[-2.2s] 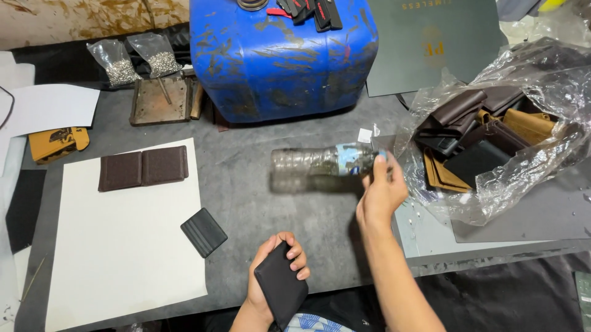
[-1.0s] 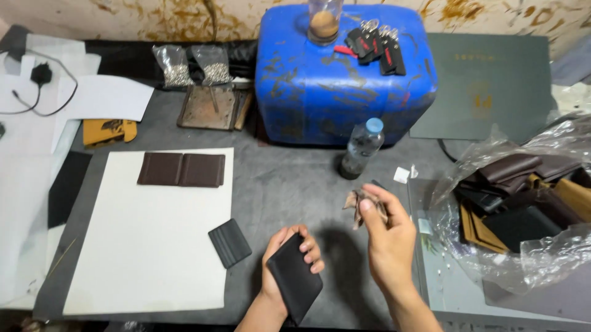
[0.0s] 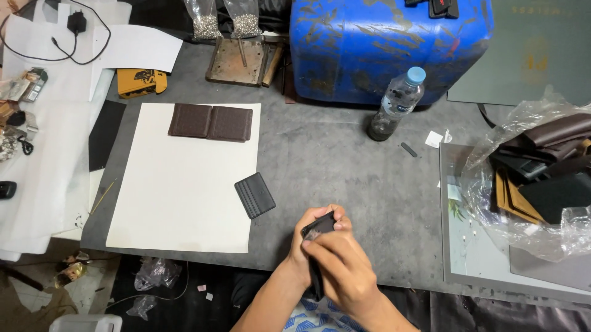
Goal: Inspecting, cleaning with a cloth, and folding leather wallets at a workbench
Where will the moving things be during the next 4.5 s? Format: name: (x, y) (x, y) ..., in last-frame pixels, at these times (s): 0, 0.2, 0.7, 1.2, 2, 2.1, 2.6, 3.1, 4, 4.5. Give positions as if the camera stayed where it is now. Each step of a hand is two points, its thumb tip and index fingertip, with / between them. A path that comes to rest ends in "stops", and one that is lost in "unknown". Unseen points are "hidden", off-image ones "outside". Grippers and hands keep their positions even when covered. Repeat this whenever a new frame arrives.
black leather bifold wallet: (315, 253) (318, 258) (310, 258) (309, 257) (305, 247) (310, 248) (308, 234) (302, 249) (306, 254) (304, 249)
small stained cloth: (312, 236) (314, 233) (311, 241) (308, 236) (308, 243) (331, 235) (298, 243) (300, 243) (302, 244) (307, 246)
left hand: (327, 208)/(333, 220) (330, 213)/(333, 226) (326, 217)/(329, 226) (326, 215)/(331, 223) (314, 207)/(320, 213) (314, 206)/(323, 214) (318, 211)/(326, 217) (315, 214)/(323, 221) (317, 217)/(320, 222) (316, 215)/(319, 218)
right hand: (319, 256)/(307, 242) (326, 235)/(314, 229) (316, 253)/(306, 245) (313, 247)/(306, 238) (319, 248)/(309, 242) (336, 237)/(328, 226) (305, 251)/(292, 242) (306, 244)/(297, 238) (309, 244)/(299, 241) (309, 247)/(303, 243)

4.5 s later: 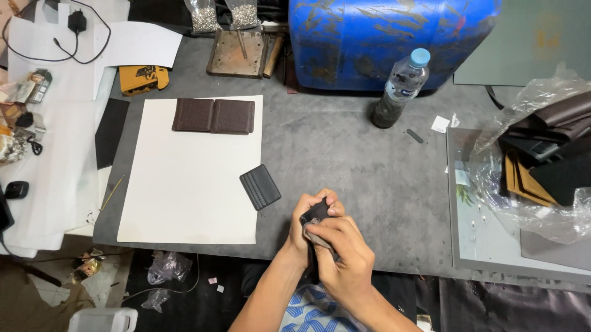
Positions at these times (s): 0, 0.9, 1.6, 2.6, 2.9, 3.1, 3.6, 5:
black leather bifold wallet: (311, 236) (312, 221) (303, 228) (315, 210) (317, 214) (322, 209) (328, 208) (327, 218)
small stained cloth: (314, 232) (299, 233) (342, 257) (341, 221) (347, 217) (320, 239) (316, 230) (330, 219)
left hand: (322, 202)/(326, 206) (318, 200)/(327, 208) (273, 177)/(310, 177) (264, 205)/(322, 178) (271, 208)/(328, 182) (274, 206)/(319, 174) (284, 209)/(336, 180) (293, 179)/(343, 170)
right hand: (316, 233)/(310, 229) (301, 251)/(288, 240) (341, 252)/(334, 256) (348, 221)/(341, 212) (350, 210)/(345, 207) (325, 235)/(317, 230) (324, 228)/(315, 224) (338, 219)/(329, 215)

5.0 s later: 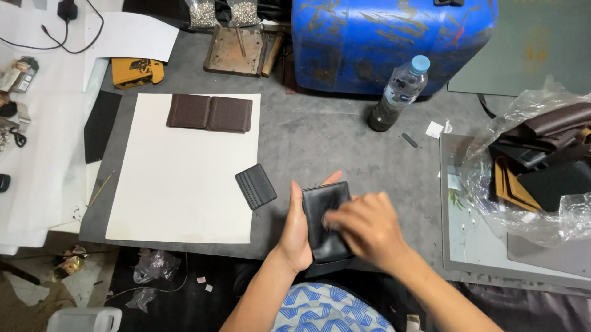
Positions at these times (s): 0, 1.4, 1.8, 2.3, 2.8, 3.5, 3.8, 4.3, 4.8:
black leather bifold wallet: (325, 220) (312, 209) (312, 218) (322, 225) (313, 217) (309, 207) (311, 207) (302, 203) (311, 249)
small stained cloth: (329, 222) (350, 218) (333, 222) (344, 209) (341, 219) (351, 223) (343, 230) (354, 246) (384, 221)
left hand: (292, 181)/(341, 174) (266, 197)/(305, 165) (273, 211)/(313, 178) (290, 213)/(330, 184) (269, 204)/(312, 175) (262, 191)/(298, 168) (265, 189)/(300, 168) (251, 190)/(285, 165) (283, 187)/(302, 197)
right hand: (337, 222)/(328, 218) (350, 209)/(347, 206) (334, 215)/(327, 211) (344, 200)/(339, 197) (343, 212)/(337, 209) (350, 211)/(344, 212) (348, 223)/(339, 225) (355, 238)/(349, 239) (387, 209)/(385, 207)

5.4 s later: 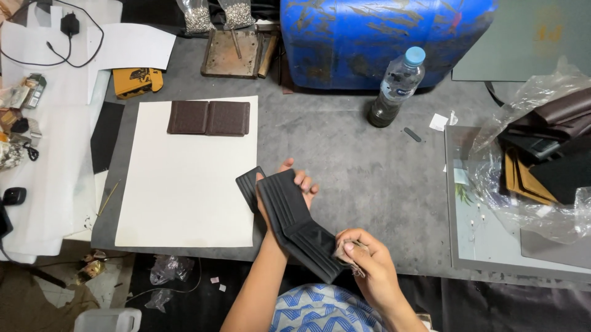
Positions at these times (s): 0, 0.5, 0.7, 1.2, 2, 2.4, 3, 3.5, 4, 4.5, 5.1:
black leather bifold wallet: (295, 229) (328, 223) stops
small stained cloth: (349, 255) (316, 284) (359, 236) (332, 225) (344, 217) (342, 201) (339, 207) (336, 203) (340, 193) (325, 200) (329, 226)
left hand: (259, 175)/(291, 162) (324, 203)/(325, 196) (325, 202)/(324, 194) (324, 202)/(325, 193) (324, 202)/(325, 194) (323, 201)/(325, 195) (322, 201)/(326, 195) (321, 199)/(326, 195) (317, 198)/(326, 194) stops
right hand: (345, 245)/(340, 247) (313, 274)/(308, 276) (359, 231)/(353, 225) (336, 231)/(328, 224) (350, 220)/(344, 215) (346, 207)/(341, 203) (348, 209)/(339, 205) (343, 206)/(335, 202) (347, 197)/(339, 191) (332, 211)/(325, 206) (336, 234)/(329, 225)

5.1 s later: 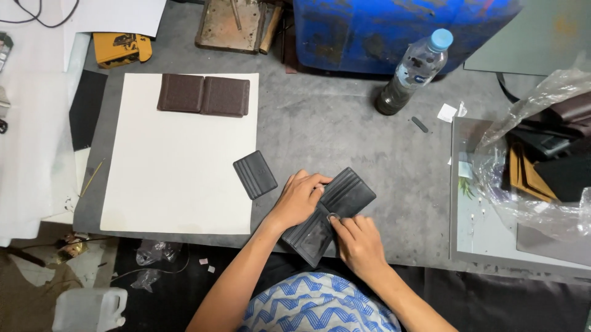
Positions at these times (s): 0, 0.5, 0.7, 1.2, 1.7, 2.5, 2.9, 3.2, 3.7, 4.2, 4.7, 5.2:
black leather bifold wallet: (327, 214) (327, 215) (325, 214) (324, 192) (323, 177) (324, 177) (324, 179) (324, 178) (327, 180) (328, 181) (337, 188) (340, 224)
small stained cloth: (332, 218) (337, 222) (326, 208) (369, 233) (382, 231) (340, 200) (322, 194) (328, 207) (335, 223) (345, 243) (381, 237) (358, 253)
left hand: (320, 186)/(331, 182) (321, 190)/(329, 184) (321, 190)/(329, 184) (298, 175)/(301, 162) (314, 188)/(307, 166) (341, 229)/(313, 166) (341, 229)/(313, 166) (338, 232)/(314, 167) (338, 233)/(315, 171) (323, 215)/(315, 171) (313, 186)/(309, 171) (319, 211)/(335, 193)
right hand: (339, 226)/(333, 217) (345, 228)/(337, 225) (331, 213)/(325, 211) (374, 234)/(368, 226) (384, 226)/(374, 225) (348, 206)/(341, 201) (326, 200)/(323, 193) (328, 214)/(328, 207) (339, 226)/(335, 219) (350, 242)/(344, 236) (391, 212)/(369, 211) (364, 213)/(346, 209)

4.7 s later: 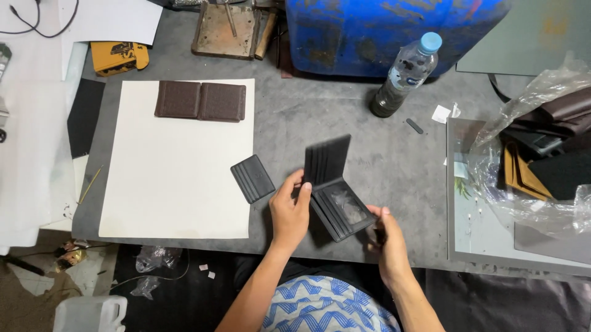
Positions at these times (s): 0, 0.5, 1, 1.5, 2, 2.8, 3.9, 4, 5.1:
black leather bifold wallet: (331, 186) (333, 222) (320, 211) (331, 218) (317, 199) (323, 195) stops
small stained cloth: (377, 234) (354, 251) (338, 229) (321, 205) (356, 213) (338, 223) (308, 236) (309, 231) (318, 202)
black leather card holder: (253, 179) (253, 179) (253, 179) (253, 179) (253, 179) (280, 197) (309, 210) (316, 210) (320, 216)
left hand: (307, 186)/(303, 171) (313, 210)/(329, 192) (294, 201)/(322, 183) (304, 200)/(330, 186) (317, 189)/(297, 167) (286, 192)/(296, 176) (281, 185)/(316, 168) (284, 189)/(329, 177) (303, 189)/(345, 183)
right hand: (385, 209)/(364, 210) (358, 211)/(341, 207) (321, 238)/(337, 199) (307, 265)/(303, 228) (371, 218)/(365, 212) (353, 226)/(352, 215) (314, 253)/(306, 241) (315, 244)/(308, 233) (323, 212)/(319, 204)

